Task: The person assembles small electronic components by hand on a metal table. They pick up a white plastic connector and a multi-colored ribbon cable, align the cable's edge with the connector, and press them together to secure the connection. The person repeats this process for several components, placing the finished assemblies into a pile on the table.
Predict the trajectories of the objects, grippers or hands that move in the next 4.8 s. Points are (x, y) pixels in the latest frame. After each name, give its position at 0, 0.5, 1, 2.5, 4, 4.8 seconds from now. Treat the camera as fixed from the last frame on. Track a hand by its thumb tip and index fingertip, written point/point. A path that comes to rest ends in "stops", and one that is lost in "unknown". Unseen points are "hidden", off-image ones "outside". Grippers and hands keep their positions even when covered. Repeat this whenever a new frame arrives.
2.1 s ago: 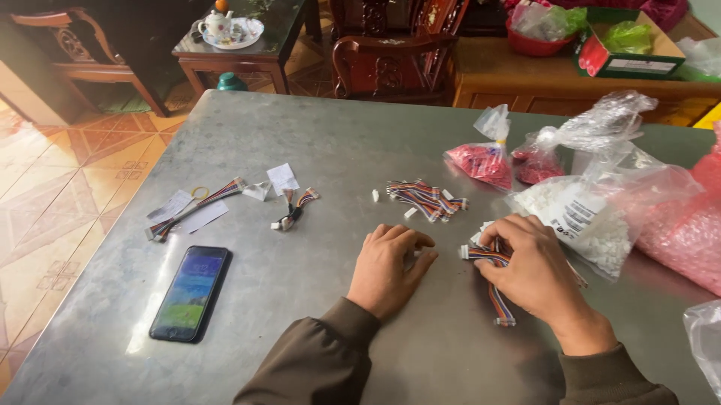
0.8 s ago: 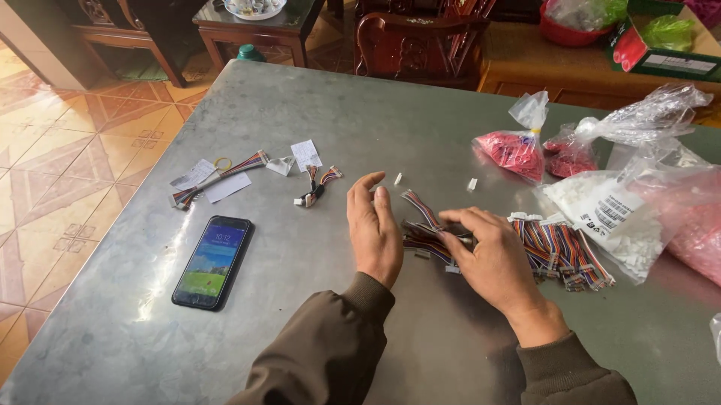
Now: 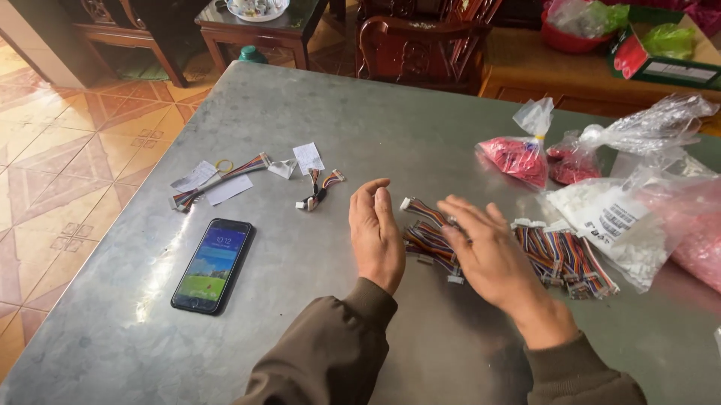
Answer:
bunch of multicolored ribbon cables: (434, 239) (447, 240) (465, 233) (462, 242) stops
multicolored ribbon cable: hidden (435, 217) (504, 204) (490, 235) (483, 234) (482, 237)
left hand: (378, 192)/(387, 183) (412, 223)/(409, 197) (459, 261)/(464, 249) (478, 255)/(473, 255) (452, 230)/(457, 222) (457, 234)/(461, 224)
right hand: (446, 225)/(436, 204) (469, 240)/(462, 230) (497, 225)/(492, 223) (487, 231)/(484, 234) (473, 239)/(480, 239) (466, 247)/(470, 245)

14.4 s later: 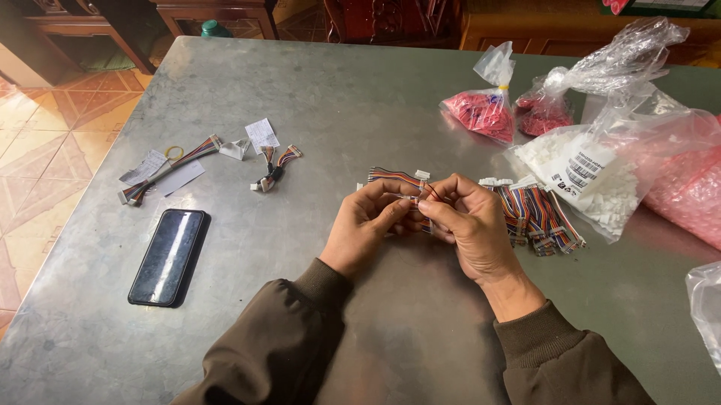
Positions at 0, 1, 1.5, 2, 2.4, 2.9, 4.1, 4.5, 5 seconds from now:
multicolored ribbon cable: (429, 195) (426, 196) (425, 198) (425, 195) (425, 200) (423, 199) (424, 202) (482, 186) hidden
white plastic connector: (412, 200) (409, 202) (412, 203) (408, 201) (410, 203) (409, 203) (411, 202) (463, 177) (459, 175)
left hand: (410, 201)/(416, 191) (406, 205)/(415, 189) (409, 199)/(415, 192) (409, 201)/(418, 189) (408, 201)/(419, 189) (409, 204)/(419, 192) (406, 203)/(419, 190) (383, 181)/(380, 183) (373, 182)/(382, 199)
right hand: (420, 205)/(431, 206) (412, 207)/(424, 210) (416, 206)/(428, 208) (417, 207)/(427, 210) (416, 209)/(427, 212) (422, 202)/(430, 207) (419, 211)/(429, 212) (468, 185)/(477, 186) (427, 227)/(431, 212)

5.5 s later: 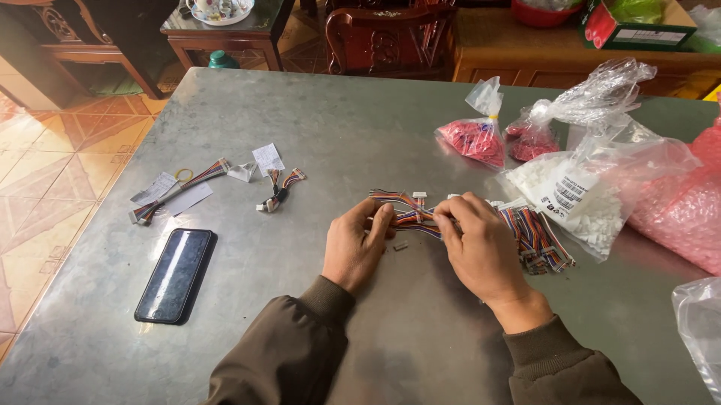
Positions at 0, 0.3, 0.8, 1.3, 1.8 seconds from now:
multicolored ribbon cable: (415, 227) (420, 195) (414, 200) (419, 200) (442, 210)
left hand: (389, 205)/(395, 219) (418, 218)/(424, 213) (411, 221)/(413, 218) (412, 220)/(414, 222) (398, 232)/(405, 230)
right hand: (436, 216)/(439, 216) (433, 213)/(435, 210) (426, 221)/(431, 212) (423, 213)/(423, 217) (439, 205)/(436, 210)

